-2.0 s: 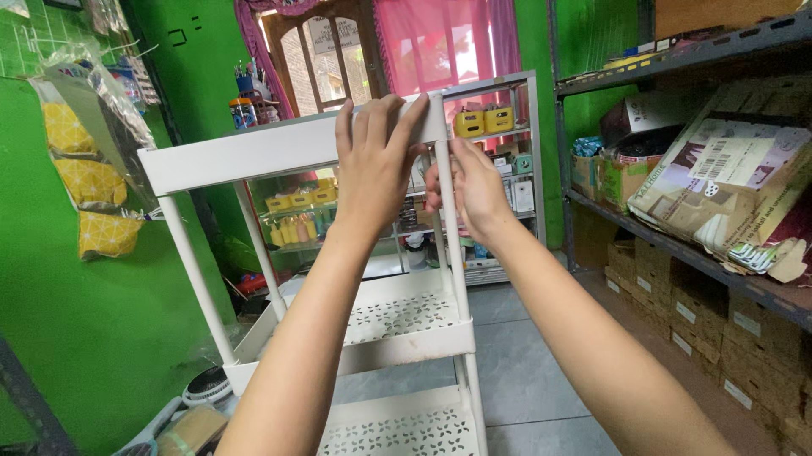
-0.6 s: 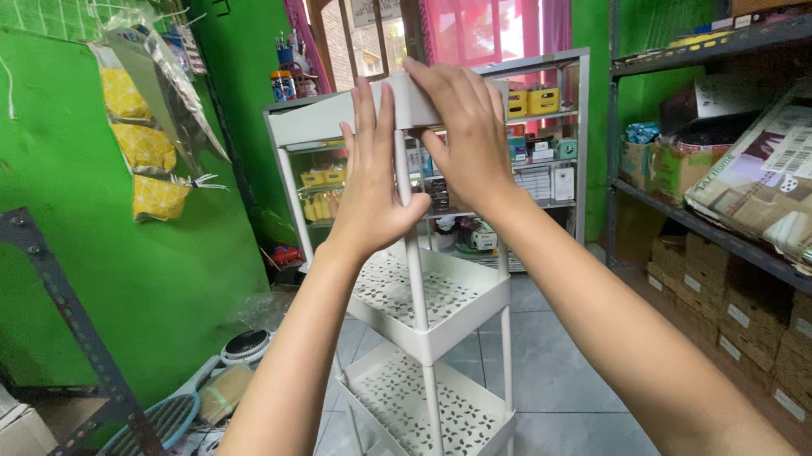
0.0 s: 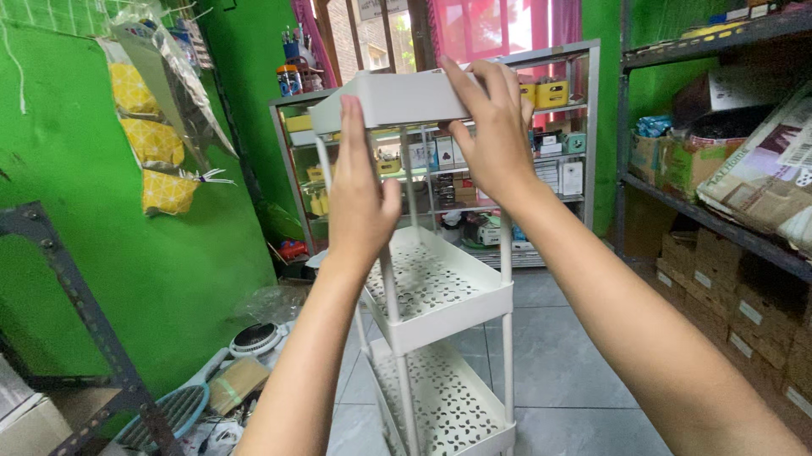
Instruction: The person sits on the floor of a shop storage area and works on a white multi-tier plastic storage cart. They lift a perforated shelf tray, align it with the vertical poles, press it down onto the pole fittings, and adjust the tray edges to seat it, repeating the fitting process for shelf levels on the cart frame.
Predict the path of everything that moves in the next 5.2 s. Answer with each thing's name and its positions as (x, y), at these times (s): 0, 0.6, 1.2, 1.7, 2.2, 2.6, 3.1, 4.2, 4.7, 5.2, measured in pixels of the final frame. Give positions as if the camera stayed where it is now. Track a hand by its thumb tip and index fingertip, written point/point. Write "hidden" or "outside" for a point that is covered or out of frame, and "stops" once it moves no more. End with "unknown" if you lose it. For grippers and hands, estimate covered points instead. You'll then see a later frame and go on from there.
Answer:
white multi-tier storage cart: (429, 310) (415, 316) (412, 318) (414, 318) (412, 320) (415, 319) (425, 329) stops
white perforated shelf tray: (403, 101) (384, 106) (372, 109) (377, 108) (372, 105) (369, 103) (360, 109) (279, 104) (194, 105) (103, 214)
white plastic pole: (505, 231) (505, 231) (461, 222) (463, 216) (464, 215) (496, 195) stops
left hand: (384, 178)/(349, 98) (318, 170)/(291, 101) (426, 125)/(411, 64) (438, 127)/(424, 68) (431, 125)/(418, 70) (423, 123)/(415, 70) (417, 135)/(403, 80) (343, 176)/(307, 109) (172, 204)/(143, 179) (99, 339)/(59, 324)
right hand: (453, 128)/(446, 63) (432, 129)/(446, 63) (428, 151)/(470, 75) (456, 119)/(445, 135) (475, 104)/(451, 136) (429, 128)/(456, 52) (427, 140)/(437, 73) (368, 160)/(366, 106) (303, 204)/(293, 156) (202, 332)/(203, 298)

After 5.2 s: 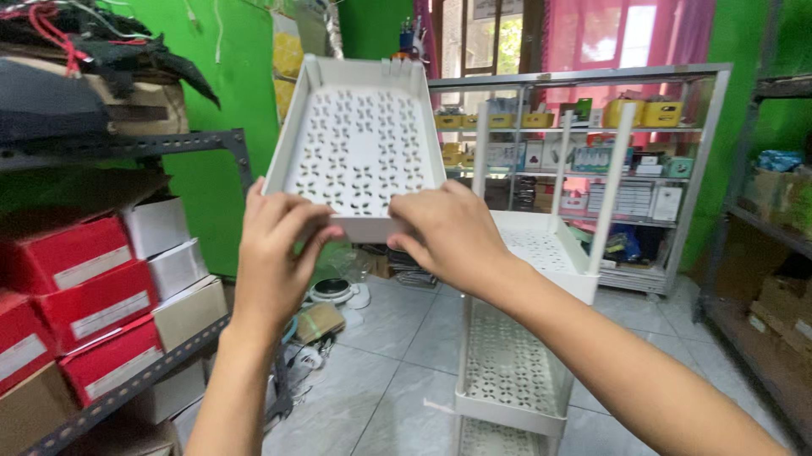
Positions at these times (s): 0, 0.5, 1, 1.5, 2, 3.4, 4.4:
white perforated shelf tray: (360, 149) (333, 272) (349, 359) (352, 419) (355, 443) (366, 433) (366, 433)
white plastic pole: (612, 187) (612, 187) hidden hidden hidden hidden (578, 253)
left hand: (339, 230)/(326, 214) (314, 356)/(303, 343) (332, 445)/(325, 437) outside outside (371, 432)/(373, 419) (540, 299)/(538, 290)
right hand: (393, 243)/(400, 218) (357, 364)/(361, 346) (367, 450)/(367, 436) outside outside (387, 428)/(385, 406) (561, 280)/(575, 268)

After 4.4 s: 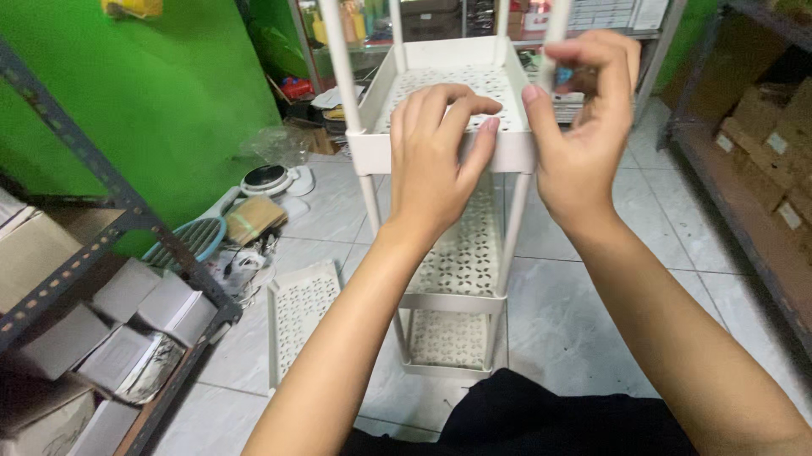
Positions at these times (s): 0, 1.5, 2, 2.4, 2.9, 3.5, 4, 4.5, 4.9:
white multi-tier storage cart: (450, 203) (460, 188) stops
white plastic pole: (553, 44) outside outside outside outside outside outside outside outside
left hand: (491, 129)/(489, 116) (502, 106)/(484, 130) (501, 110)/(485, 134) (502, 111)/(484, 132) (499, 110)/(482, 134) stops
right hand: (524, 93)/(549, 64) outside/(538, 23) outside/(551, 33) outside/(539, 46) outside/(551, 49) outside/(548, 45) (517, 30)/(532, 31) outside/(550, 51) (513, 45)/(526, 43)

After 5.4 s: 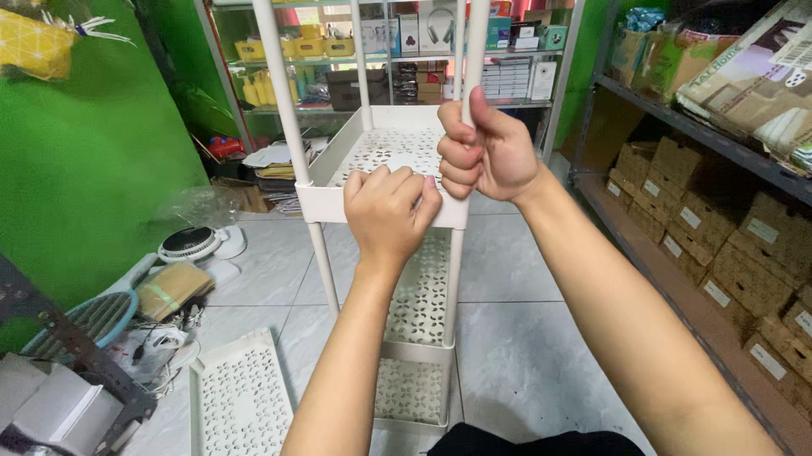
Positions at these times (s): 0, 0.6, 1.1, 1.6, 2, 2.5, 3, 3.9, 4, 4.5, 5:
white plastic pole: (475, 66) (472, 72) (468, 76) (469, 80) (464, 77) (465, 80) (459, 82) (465, 80) (460, 79) stops
right hand: (481, 83)/(474, 137) (494, 85)/(462, 130) (488, 86)/(459, 125) (490, 81)/(467, 132) (473, 93)/(458, 113) (486, 68)/(469, 124) (474, 92)/(448, 116) (473, 97)/(461, 114) (469, 96)/(455, 112) (472, 85)/(452, 124) (450, 134)/(454, 122)

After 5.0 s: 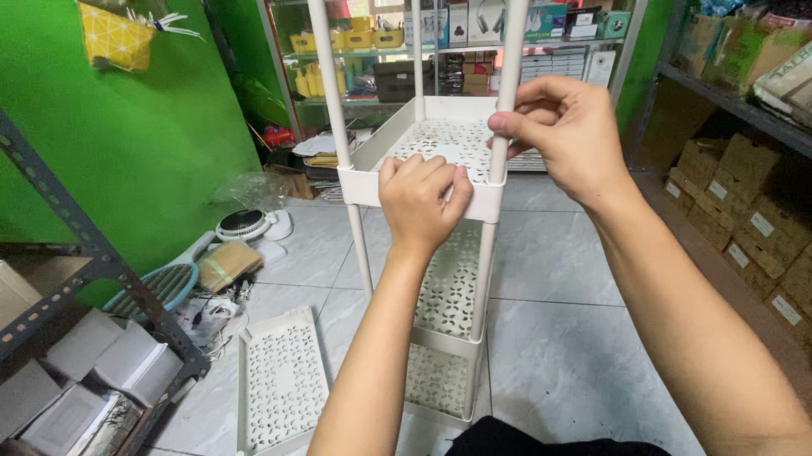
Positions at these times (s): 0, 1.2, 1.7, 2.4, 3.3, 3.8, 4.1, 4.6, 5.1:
white multi-tier storage cart: (441, 234) (445, 277) (445, 277) (445, 277) (445, 277) (445, 277) (445, 277) (445, 277) (450, 233)
white plastic pole: (510, 66) (314, 239) (324, 321) (341, 368) (329, 377) (333, 345) stops
left hand: (463, 166)/(453, 186) (327, 275)/(320, 258) (331, 374)/(326, 347) (339, 400)/(336, 381) (335, 401)/(317, 369) (329, 371)/(308, 344) (352, 319)/(331, 289) (447, 237)/(436, 194) (485, 194)/(482, 175)
right hand: (498, 118)/(502, 106) (356, 244)/(340, 225) (349, 348)/(345, 340) (356, 394)/(358, 385) (345, 399)/(347, 381) (336, 367)/(346, 327) (362, 318)/(375, 269) (469, 218)/(503, 168) (493, 189)/(491, 168)

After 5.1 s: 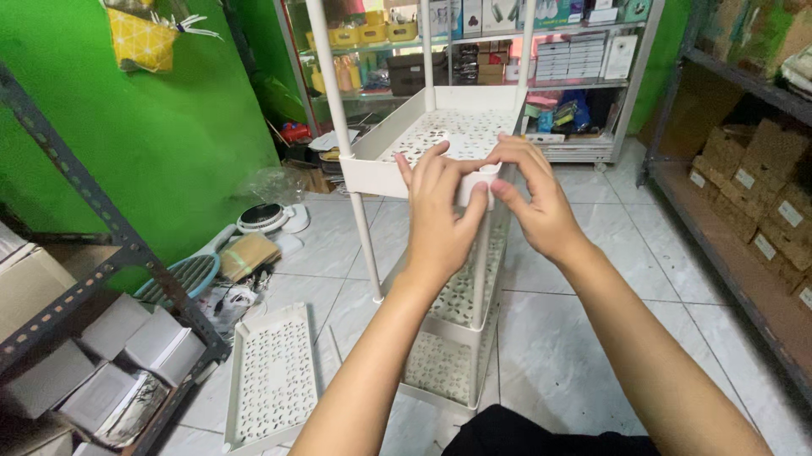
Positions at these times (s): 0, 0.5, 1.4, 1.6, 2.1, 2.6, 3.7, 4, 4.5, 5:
white multi-tier storage cart: (454, 228) (460, 242) (468, 238) (471, 240) (474, 247) (471, 242) (451, 238) (443, 239) (442, 236) (435, 236)
left hand: (483, 188)/(480, 167) (427, 189)/(433, 179) (444, 175)/(440, 174) (427, 175)/(425, 173) (440, 171)/(434, 164) (424, 166)/(419, 160) (461, 162)/(453, 166) (453, 163)/(442, 168) (431, 156)/(418, 166) (471, 161)/(463, 171)
right hand: (491, 182)/(490, 160) (471, 184)/(477, 160) (470, 175)/(487, 152) (462, 174)/(483, 157) (450, 179)/(464, 156) (464, 172)/(494, 155) (462, 172)/(467, 166) (474, 178)/(463, 159) (497, 148)/(515, 108) (495, 117)/(497, 101)

